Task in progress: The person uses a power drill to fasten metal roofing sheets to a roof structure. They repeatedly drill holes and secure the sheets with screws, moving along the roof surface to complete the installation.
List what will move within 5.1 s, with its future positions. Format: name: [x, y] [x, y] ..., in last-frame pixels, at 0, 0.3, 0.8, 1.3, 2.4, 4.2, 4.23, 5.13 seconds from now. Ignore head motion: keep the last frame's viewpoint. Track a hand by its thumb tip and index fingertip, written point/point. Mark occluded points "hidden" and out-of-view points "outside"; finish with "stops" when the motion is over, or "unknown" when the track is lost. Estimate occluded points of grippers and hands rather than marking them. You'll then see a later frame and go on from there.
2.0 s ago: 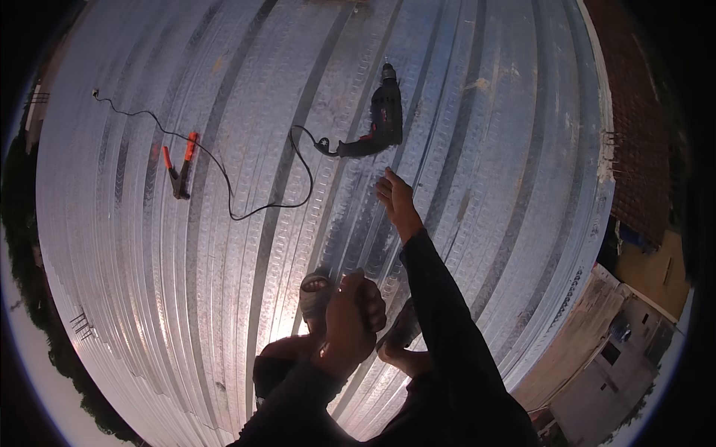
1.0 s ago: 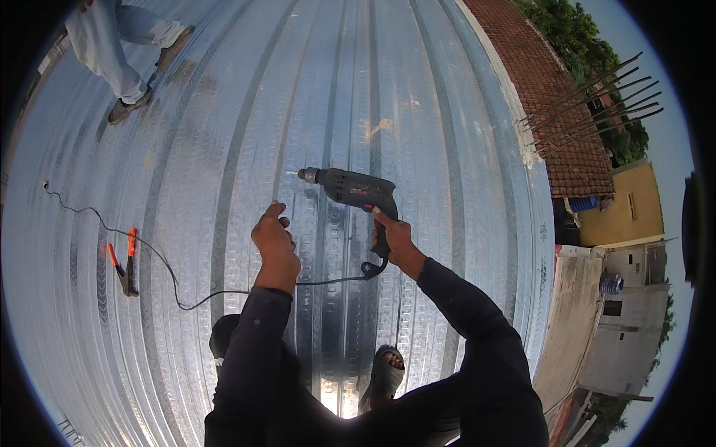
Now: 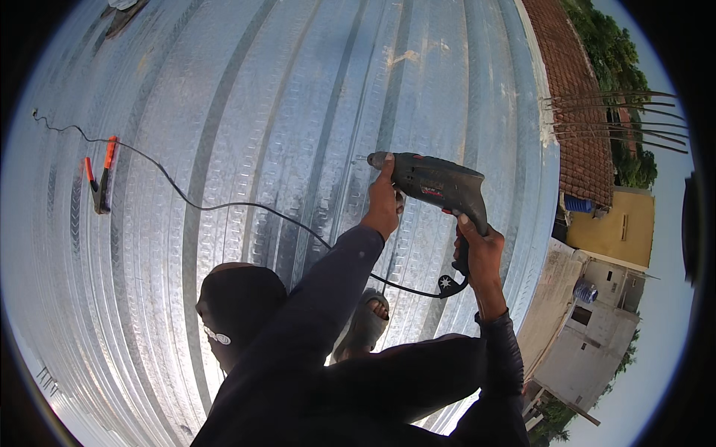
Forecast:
black corded power drill: [439, 186] [420, 187] [407, 174] [399, 166] [399, 162] [399, 168] [399, 168] [388, 138]
left hand: [387, 154]/[401, 173] [390, 164]/[402, 186] [376, 156]/[393, 170] [365, 155]/[389, 164] [365, 153]/[396, 164] [370, 158]/[395, 170] [371, 158]/[395, 170] [392, 116]/[372, 121]
right hand: [463, 215]/[461, 231] [436, 212]/[441, 228] [424, 200]/[433, 215] [404, 195]/[412, 200] [407, 190]/[421, 188] [403, 193]/[411, 187] [404, 192]/[412, 186] [424, 161]/[410, 165]

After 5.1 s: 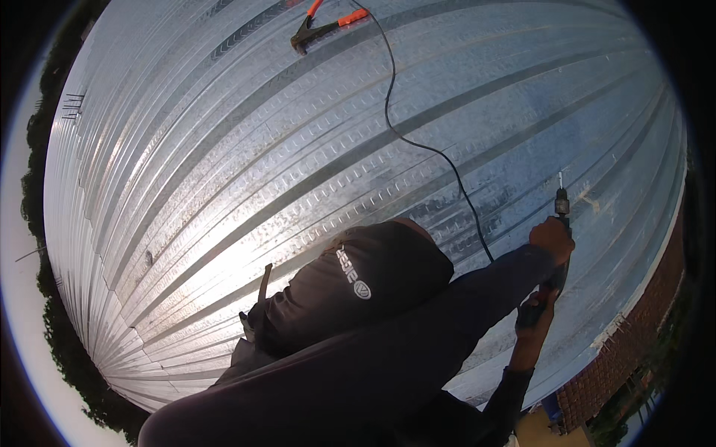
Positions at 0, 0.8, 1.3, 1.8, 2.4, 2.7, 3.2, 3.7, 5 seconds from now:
black corded power drill: [557, 251] [502, 120] [489, 120] [510, 123] [497, 121] [490, 114] [481, 113] stops
small clear bag of rivets: [149, 258] [149, 258] [149, 258] [149, 258] [149, 258] [149, 258] [149, 258] [149, 258] [194, 194]
left hand: [569, 240]/[554, 228] [495, 132]/[501, 134] [529, 116]/[517, 112] [468, 83]/[452, 84] [209, 215]/[210, 215] [218, 271]/[220, 273] [160, 275]/[160, 278] [155, 255]/[145, 262] [195, 181]/[196, 178]
right hand: [556, 285]/[545, 277] [485, 117]/[485, 120] [482, 98]/[490, 103] [484, 117]/[478, 112] [486, 121]/[473, 113] [490, 119]/[466, 107] [373, 137]/[379, 148] [408, 199]/[420, 190] [413, 226]/[420, 214]

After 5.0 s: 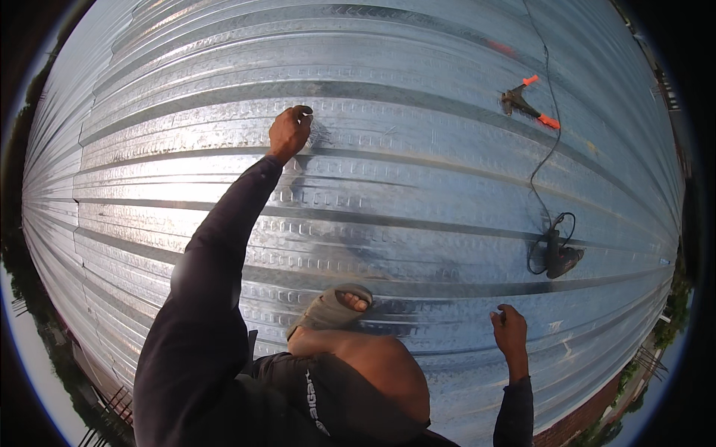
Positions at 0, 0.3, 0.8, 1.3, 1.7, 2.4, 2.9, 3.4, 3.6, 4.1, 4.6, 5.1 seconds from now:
orange-handled hand riveter: [519, 102] [519, 102] [521, 106] [532, 84] [614, 244] [518, 397] [509, 390] [499, 379] [506, 374] [509, 363] [508, 362] [503, 355]
small silver blind rivet: hidden hidden hidden hidden hidden [534, 350] [529, 372] hidden hidden hidden hidden hidden
left hand: [313, 115]/[312, 112] [387, 125]/[376, 121] [393, 127]/[387, 124] [390, 121]/[385, 120] [379, 110]/[372, 106] [543, 347]/[537, 343] [536, 367]/[533, 368] [514, 358]/[513, 362] [512, 353]/[511, 357] [507, 347]/[508, 349] [507, 348]/[507, 348] [487, 349]/[469, 358]
right hand: [492, 316]/[500, 309] [479, 271]/[486, 262] [532, 127]/[538, 114] [541, 109]/[543, 110] [600, 269]/[605, 274] [504, 399]/[499, 398] [503, 392]/[498, 390] [491, 380]/[490, 383] [497, 373]/[495, 376] [499, 364]/[498, 365] [498, 364]/[498, 365] [496, 350]/[492, 351]

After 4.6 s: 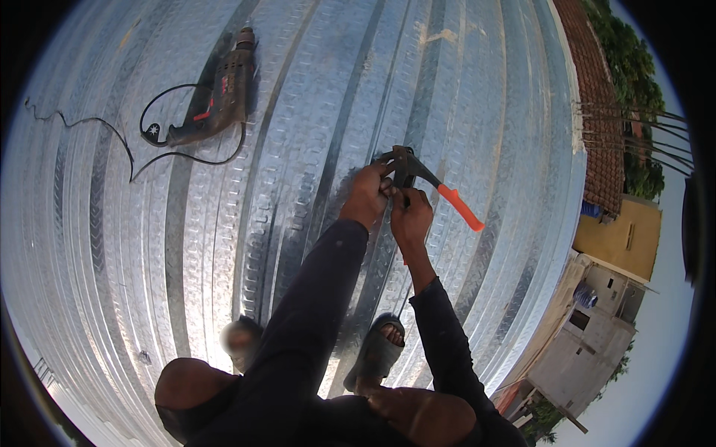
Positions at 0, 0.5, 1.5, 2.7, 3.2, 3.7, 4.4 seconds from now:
orange-handled hand riveter: [407, 168] [387, 180] [389, 188] [375, 184] [383, 184] [379, 184] [488, 193]
left hand: [384, 164]/[390, 157] [360, 214]/[372, 236] [367, 225]/[377, 240] [364, 236]/[368, 238] [361, 229]/[371, 245] [356, 229]/[368, 240] [403, 155]/[387, 173]
right hand: [398, 193]/[401, 192] [367, 198]/[372, 200] [368, 211]/[379, 224] [351, 214]/[368, 220] [377, 209]/[390, 211] [350, 209]/[367, 217] [505, 216]/[497, 215]

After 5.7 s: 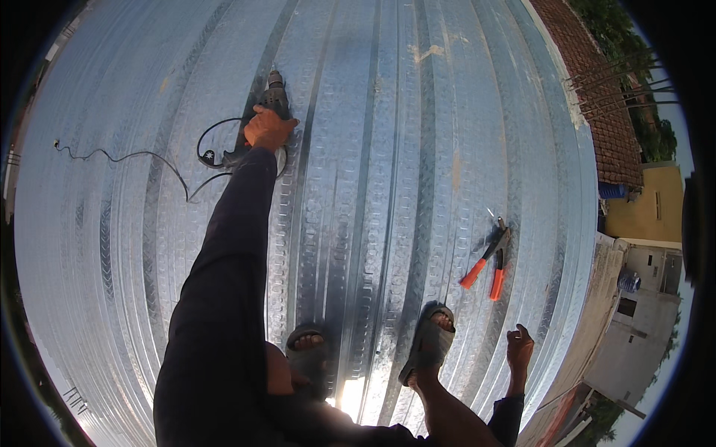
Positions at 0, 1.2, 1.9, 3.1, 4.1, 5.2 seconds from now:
black corded power drill: [270, 112] [316, 426] [323, 398] [363, 412] [406, 416] [391, 422]
left hand: [290, 122]/[249, 110] outside/[292, 404] [280, 391]/[276, 359] [274, 371]/[284, 371] [361, 403]/[357, 406] [379, 419]/[373, 418]
right hand: [507, 334]/[516, 325] [355, 440]/[368, 425] outside/[364, 433] outside/[384, 439] [422, 426]/[429, 418] [408, 429]/[416, 417]

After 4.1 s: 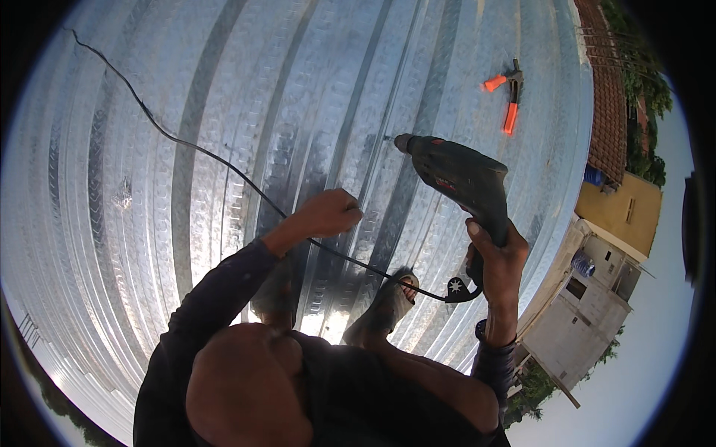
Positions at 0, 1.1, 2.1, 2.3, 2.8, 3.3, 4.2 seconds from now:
black corded power drill: [461, 181] [447, 171] [471, 197] [498, 214] [482, 209] [468, 208] [475, 209]
left hand: [357, 216]/[347, 226] [378, 251]/[366, 254] [378, 221]/[372, 230] [390, 203]/[384, 213] [381, 185]/[370, 185] [359, 195]/[351, 199] [364, 191]/[362, 193]
right hand: [472, 224]/[477, 218] [456, 222]/[464, 204] [484, 242]/[478, 226] [509, 262]/[494, 238] [479, 249]/[471, 227] [466, 248]/[455, 228] [510, 81]/[507, 82]

